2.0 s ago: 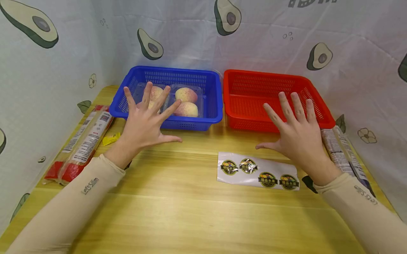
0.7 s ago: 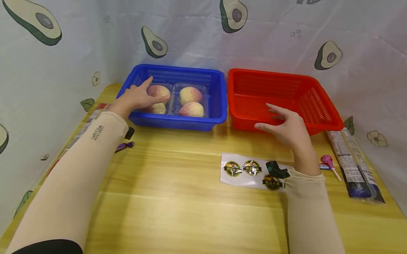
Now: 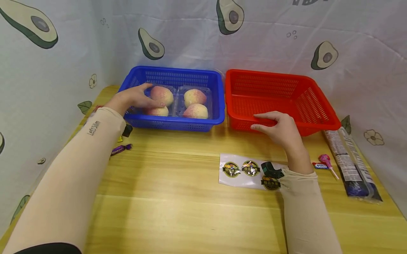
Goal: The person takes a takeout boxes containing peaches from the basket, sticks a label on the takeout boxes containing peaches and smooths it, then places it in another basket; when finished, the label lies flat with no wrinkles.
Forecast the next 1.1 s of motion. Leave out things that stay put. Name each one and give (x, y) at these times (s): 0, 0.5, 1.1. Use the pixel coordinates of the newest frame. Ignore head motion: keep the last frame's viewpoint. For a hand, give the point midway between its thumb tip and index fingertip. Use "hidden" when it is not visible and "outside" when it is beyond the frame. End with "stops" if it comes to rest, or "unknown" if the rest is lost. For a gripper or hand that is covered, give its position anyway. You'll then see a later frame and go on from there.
clear plastic box of two peaches: (160, 101) (153, 93) (188, 120)
left hand: (164, 93) (159, 80) (182, 92)

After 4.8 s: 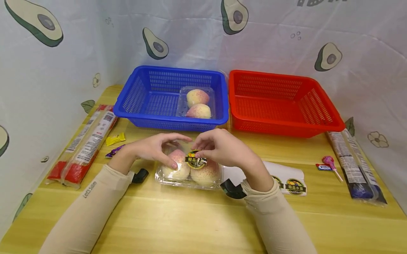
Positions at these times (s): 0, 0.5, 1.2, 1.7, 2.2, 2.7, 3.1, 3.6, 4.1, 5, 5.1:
clear plastic box of two peaches: (189, 165) (189, 165) (189, 165) (189, 166) (189, 166) (191, 165) (191, 165) (192, 164) (190, 166) (241, 107) (252, 98)
round black and gold label: (196, 159) (194, 158) (194, 159) (194, 158) (193, 159) (195, 159) (195, 158) (196, 159) (193, 161) (247, 94) (258, 83)
left hand: (192, 153) (191, 153) (191, 154) (192, 155) (192, 154) (192, 154) (191, 153) (142, 94) (132, 97) (134, 100) (134, 100)
right hand: (202, 155) (198, 154) (197, 158) (196, 163) (200, 163) (211, 163) (218, 158) (219, 157) (218, 159) (277, 95) (286, 85)

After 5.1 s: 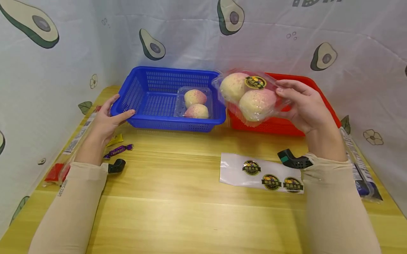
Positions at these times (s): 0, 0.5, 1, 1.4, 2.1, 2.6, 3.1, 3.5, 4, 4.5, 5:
clear plastic box of two peaches: (195, 104) (195, 104) (195, 104) (195, 104) (195, 104) (195, 104) (196, 104) (194, 102) (191, 97) (193, 100) (193, 157)
round black and gold label: (255, 83) (253, 92) (252, 96) stops
right hand: (283, 84) (273, 89) (268, 104) (268, 103) (259, 119) stops

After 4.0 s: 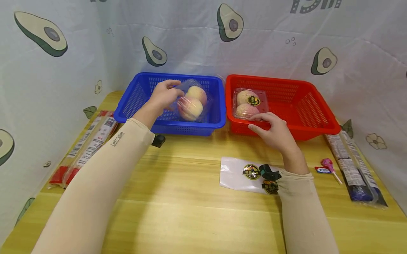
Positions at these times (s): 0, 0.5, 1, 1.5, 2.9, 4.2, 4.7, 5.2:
clear plastic box of two peaches: (191, 101) (190, 103) (191, 160) (190, 162) (190, 163) hidden (190, 162) (189, 162)
round black and gold label: (251, 172) (251, 172) (251, 172) (251, 172) (250, 170) (246, 165) (194, 157) (193, 158)
left hand: (188, 85) (173, 78) (186, 133) (183, 140) (184, 157) unknown
right hand: (257, 124) (258, 123) (258, 124) (257, 123) (257, 170) (253, 164) (198, 153) (195, 155)

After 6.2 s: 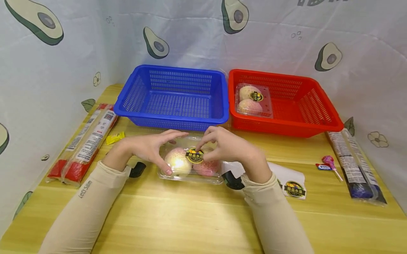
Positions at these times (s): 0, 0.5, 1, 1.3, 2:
left hand: (187, 153) (186, 152) (168, 122) (142, 96) (135, 99)
right hand: (208, 157) (216, 155) (216, 155) (216, 157) (221, 148)

